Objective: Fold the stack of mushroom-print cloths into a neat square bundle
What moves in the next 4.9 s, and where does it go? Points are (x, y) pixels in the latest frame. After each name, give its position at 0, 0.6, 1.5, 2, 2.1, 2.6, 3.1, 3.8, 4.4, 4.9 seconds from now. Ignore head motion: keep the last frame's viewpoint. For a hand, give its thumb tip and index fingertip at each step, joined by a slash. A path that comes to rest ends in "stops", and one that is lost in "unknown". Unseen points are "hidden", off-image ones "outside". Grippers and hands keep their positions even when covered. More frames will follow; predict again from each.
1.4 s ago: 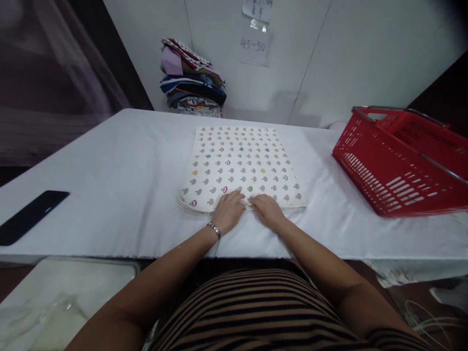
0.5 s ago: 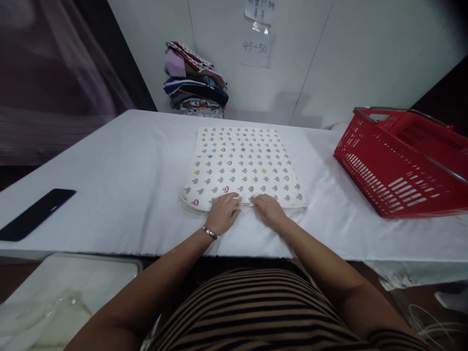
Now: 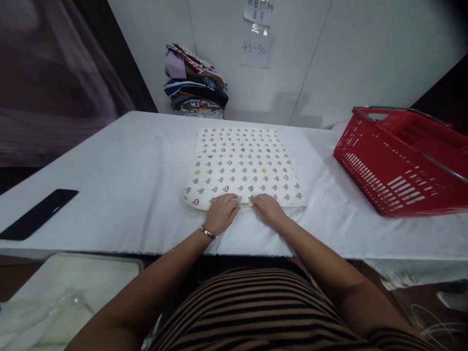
left hand: (238, 208)/(239, 207) (239, 209)/(241, 211) (239, 209)/(241, 211) (238, 210)/(243, 206) (239, 210)/(244, 207) (240, 205)/(241, 205) (243, 207)/(243, 209) (247, 208)/(248, 210) (248, 209)/(247, 203) (248, 205)/(244, 207)
right hand: (254, 205)/(250, 205) (250, 208)/(245, 207) (243, 198)/(239, 197) (253, 207)/(246, 206) (252, 207)/(245, 206) (273, 204)/(265, 203) (251, 202)/(246, 201) (252, 205)/(245, 202) (252, 206)/(246, 204) (304, 205)/(302, 198)

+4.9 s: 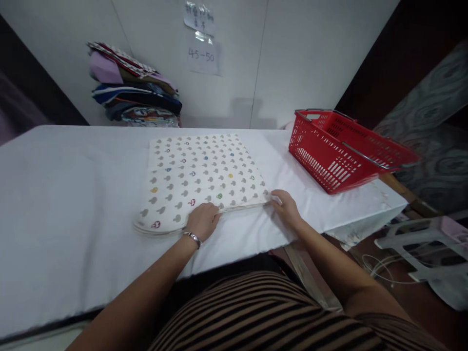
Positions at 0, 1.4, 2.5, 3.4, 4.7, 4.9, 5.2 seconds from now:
right hand: (272, 201)/(269, 195) (274, 203)/(272, 196) (257, 205)/(256, 207) (254, 208)/(249, 208) (261, 211)/(254, 208) stops

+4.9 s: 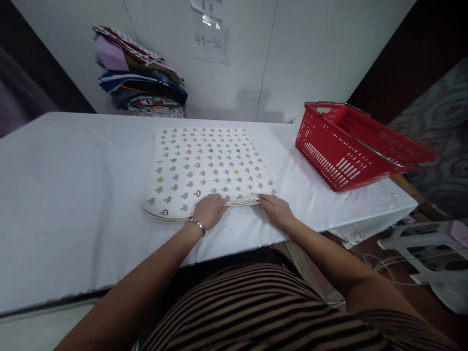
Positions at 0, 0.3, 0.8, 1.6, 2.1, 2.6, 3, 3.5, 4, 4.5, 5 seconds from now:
white mushroom-print cloth: (206, 170) (206, 170) (206, 169) (206, 169) (207, 169) (207, 170) (205, 171) (204, 170) (214, 172) (214, 176) (212, 179)
left hand: (226, 206)/(223, 209) (226, 206)/(226, 205) (242, 206)/(246, 205) (255, 204)/(251, 206) (251, 206)/(251, 207) (252, 207)/(253, 206) (252, 204)/(252, 204) (253, 204)/(253, 205) (255, 209)/(255, 210) (245, 212)/(246, 211) (159, 223)/(168, 218)
right hand: (264, 206)/(257, 203) (263, 207)/(257, 204) (262, 204)/(256, 201) (261, 210)/(253, 206) (262, 210)/(255, 207) (262, 208)/(257, 207) (279, 204)/(273, 202) (279, 201)/(277, 197) (281, 204)/(276, 197) (264, 221)/(260, 204) (263, 222)/(259, 204)

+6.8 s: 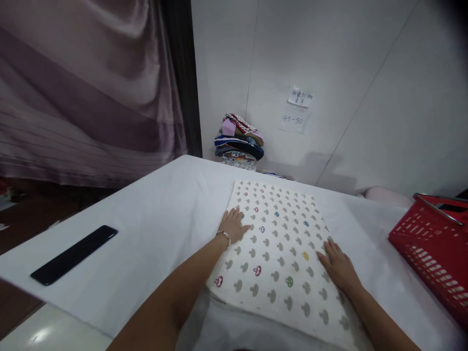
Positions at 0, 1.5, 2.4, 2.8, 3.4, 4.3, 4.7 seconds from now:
left hand: (249, 226)/(243, 213) (225, 258)/(228, 244) (202, 278)/(216, 270) (204, 276)/(220, 273) (203, 276)/(218, 275) (205, 280)/(217, 276) (197, 287)/(212, 282)
right hand: (320, 255)/(323, 244) (343, 297)/(337, 279) (376, 344)/(357, 318) (376, 350)/(359, 320) outside/(359, 322) outside/(358, 322) outside/(366, 338)

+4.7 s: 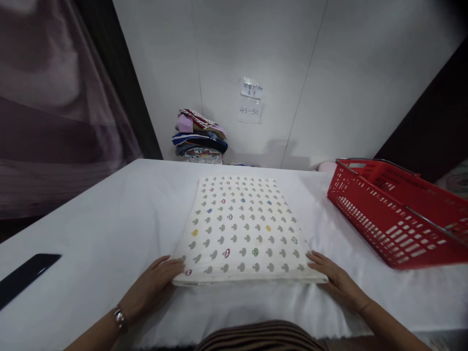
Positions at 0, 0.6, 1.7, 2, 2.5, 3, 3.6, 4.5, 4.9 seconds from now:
white mushroom-print cloth: (244, 228) (244, 222) (239, 205) (239, 206) (240, 204) (241, 200) (246, 223) (247, 231) (248, 229)
left hand: (170, 279)/(185, 269) (176, 234)/(181, 237) (206, 182)/(205, 183) (205, 182)/(203, 184) (202, 185)/(198, 189) (190, 202)/(187, 204) (191, 235)/(185, 234) (186, 249)/(184, 245) (183, 247)/(185, 246)
right hand: (320, 280)/(309, 265) (319, 232)/(310, 229) (272, 181)/(273, 184) (273, 181)/(273, 185) (273, 184)/(277, 188) (286, 205)/(289, 201) (306, 227)/(304, 221) (253, 240)/(251, 227) (215, 224)/(213, 211)

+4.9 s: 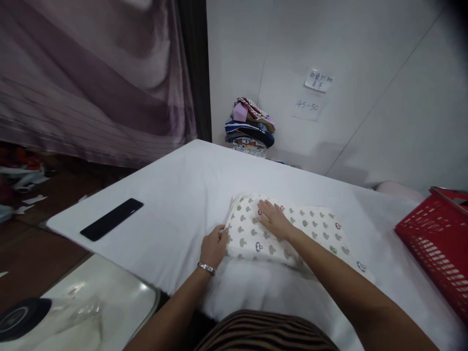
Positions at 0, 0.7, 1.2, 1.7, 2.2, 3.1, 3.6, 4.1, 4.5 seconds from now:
white mushroom-print cloth: (291, 234) (295, 230) (290, 232) (285, 238) (278, 233) (275, 235) stops
left hand: (227, 229)/(227, 228) (225, 239)/(224, 236) (224, 237)/(222, 231) (254, 216)/(251, 206) (251, 218)/(245, 207) (253, 193)/(249, 194) (251, 193)/(244, 198) (248, 190)/(243, 195) (249, 190)/(245, 189)
right hand: (259, 218)/(257, 204) (232, 208)/(231, 199) (246, 220)/(247, 207) (272, 215)/(273, 203) (319, 220)/(320, 213) (328, 205)/(330, 201) (329, 207)/(328, 207) (327, 206)/(327, 204) (325, 206)/(326, 199)

